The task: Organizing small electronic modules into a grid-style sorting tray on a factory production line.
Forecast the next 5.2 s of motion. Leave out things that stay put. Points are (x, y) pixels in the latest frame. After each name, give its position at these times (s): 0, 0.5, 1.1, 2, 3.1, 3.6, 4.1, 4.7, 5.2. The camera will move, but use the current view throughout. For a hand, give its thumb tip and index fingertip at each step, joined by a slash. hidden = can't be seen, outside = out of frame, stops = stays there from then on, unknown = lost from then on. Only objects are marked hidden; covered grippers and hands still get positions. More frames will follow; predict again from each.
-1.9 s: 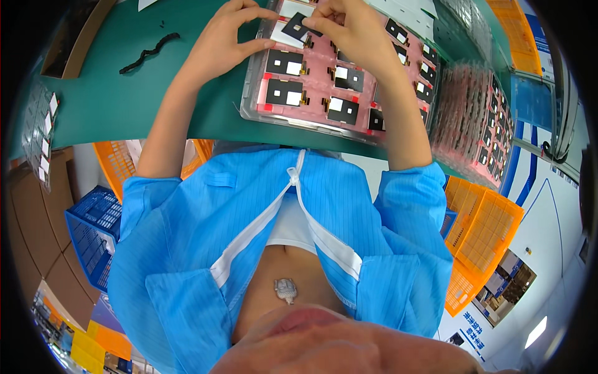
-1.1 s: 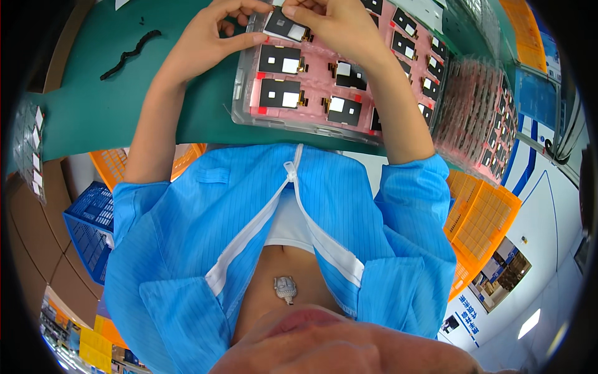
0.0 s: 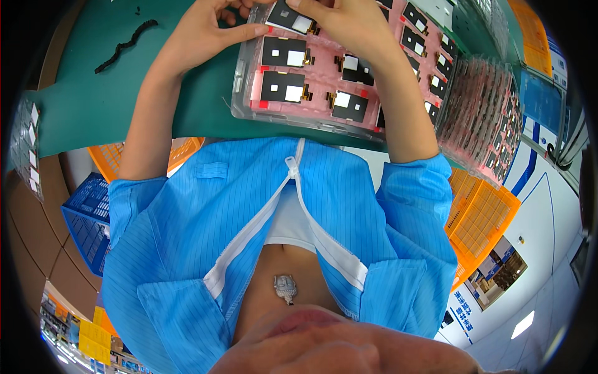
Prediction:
left hand: (267, 31)/(274, 3) (266, 33)/(271, 5) (257, 34)/(245, 15) (264, 32)/outside stops

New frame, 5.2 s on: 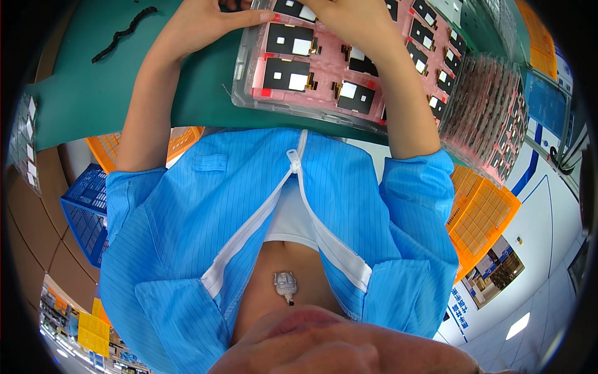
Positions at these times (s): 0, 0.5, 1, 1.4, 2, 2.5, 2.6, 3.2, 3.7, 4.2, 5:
left hand: (274, 21)/outside (278, 9)/outside outside unknown

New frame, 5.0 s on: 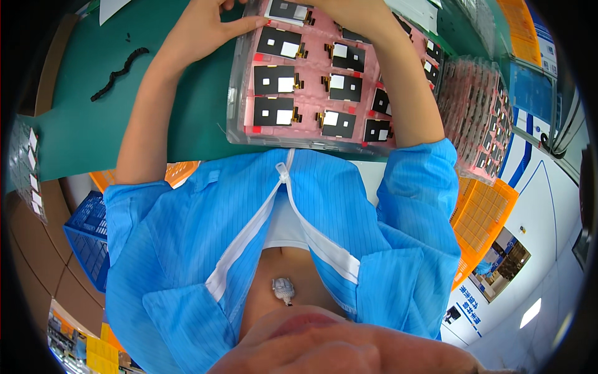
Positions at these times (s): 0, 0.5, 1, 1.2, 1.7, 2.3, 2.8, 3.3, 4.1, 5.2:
left hand: (257, 26)/outside (256, 26)/outside (258, 27)/outside (258, 27)/outside (259, 26)/outside (262, 26)/outside (257, 26)/outside (260, 24)/outside outside outside
right hand: outside outside/(285, 0) outside/(285, 2) outside/(285, 2) (275, 1)/(284, 2) (278, 1)/outside (278, 6)/outside (290, 4)/(295, 2) outside outside

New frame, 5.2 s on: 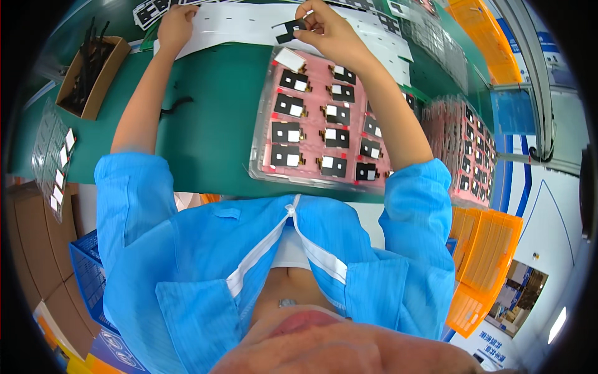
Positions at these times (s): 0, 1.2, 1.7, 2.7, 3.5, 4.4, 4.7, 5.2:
black die-cut adhesive film: (290, 31) hidden (307, 51) (303, 60) stops
left hand: (192, 13)/(195, 8) (283, 55)/(284, 41) (281, 66)/(285, 48) (282, 71)/(286, 51) stops
right hand: (296, 37)/(297, 23) (342, 41)/(345, 32) (312, 46)/(312, 40) (298, 48)/(300, 50) stops

